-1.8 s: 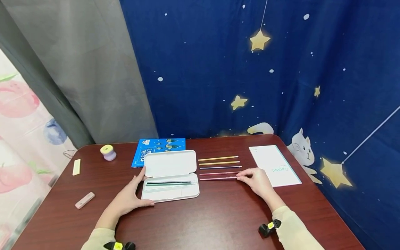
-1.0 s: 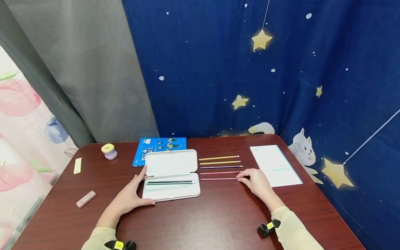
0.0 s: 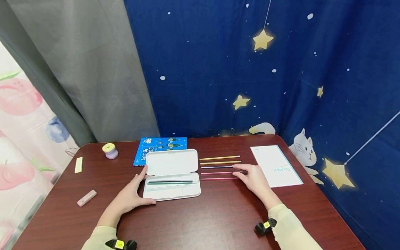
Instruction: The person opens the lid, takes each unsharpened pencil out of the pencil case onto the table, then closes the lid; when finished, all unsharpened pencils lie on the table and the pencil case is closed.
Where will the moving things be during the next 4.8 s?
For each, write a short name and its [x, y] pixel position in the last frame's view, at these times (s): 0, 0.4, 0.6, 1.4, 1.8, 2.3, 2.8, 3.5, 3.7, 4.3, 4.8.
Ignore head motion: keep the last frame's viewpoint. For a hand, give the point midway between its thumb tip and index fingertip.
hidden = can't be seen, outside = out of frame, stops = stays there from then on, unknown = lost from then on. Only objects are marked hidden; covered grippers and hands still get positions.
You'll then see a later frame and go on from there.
dark green pencil: [171, 181] [171, 181] [171, 181] [171, 181] [171, 181] [171, 177] [190, 172] [211, 173] [217, 175] [225, 181] [226, 183]
right hand: [229, 170] [205, 173] [190, 178] [183, 179] [182, 180] [182, 178] [202, 172] [222, 174] [227, 176] [233, 182] [233, 184]

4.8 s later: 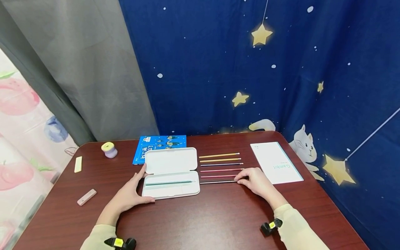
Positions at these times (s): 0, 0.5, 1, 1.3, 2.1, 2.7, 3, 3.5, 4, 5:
teal pencil: [169, 183] [169, 183] [169, 183] [169, 183] [169, 182] [169, 182] [168, 177] [200, 173] [220, 178] [228, 188]
right hand: [233, 182] [231, 180] [209, 171] [196, 175] [180, 179] [180, 180] [182, 176] [210, 172] [229, 178] [233, 187]

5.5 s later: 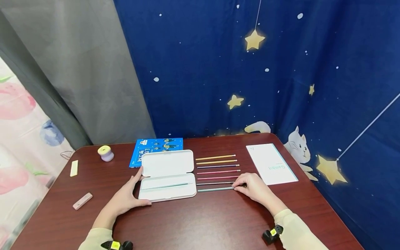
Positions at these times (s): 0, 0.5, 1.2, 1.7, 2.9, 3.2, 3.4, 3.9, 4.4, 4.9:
teal pencil: [166, 186] [166, 186] [166, 186] [166, 186] [166, 181] [182, 178] [195, 176] [214, 187] [220, 195] [222, 196]
right hand: [229, 189] [223, 180] [185, 177] [178, 179] [176, 181] [193, 179] [205, 179] [224, 188] [227, 195] [229, 197]

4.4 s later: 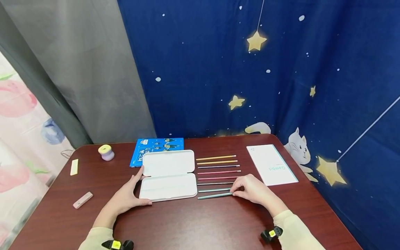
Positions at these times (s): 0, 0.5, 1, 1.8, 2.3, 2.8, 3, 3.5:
white pencil case: [168, 176] [168, 176] [168, 176] [168, 176] [169, 176] [168, 179] [168, 182] [168, 186]
teal pencil: [222, 195] [224, 195] [223, 195] [208, 194] stops
left hand: [144, 182] [144, 183] [144, 183] [144, 183] [144, 183] [142, 182] [143, 182] [149, 189]
right hand: [228, 195] [229, 197] [227, 192] [197, 169] [188, 167] [190, 168] [190, 176] [190, 197]

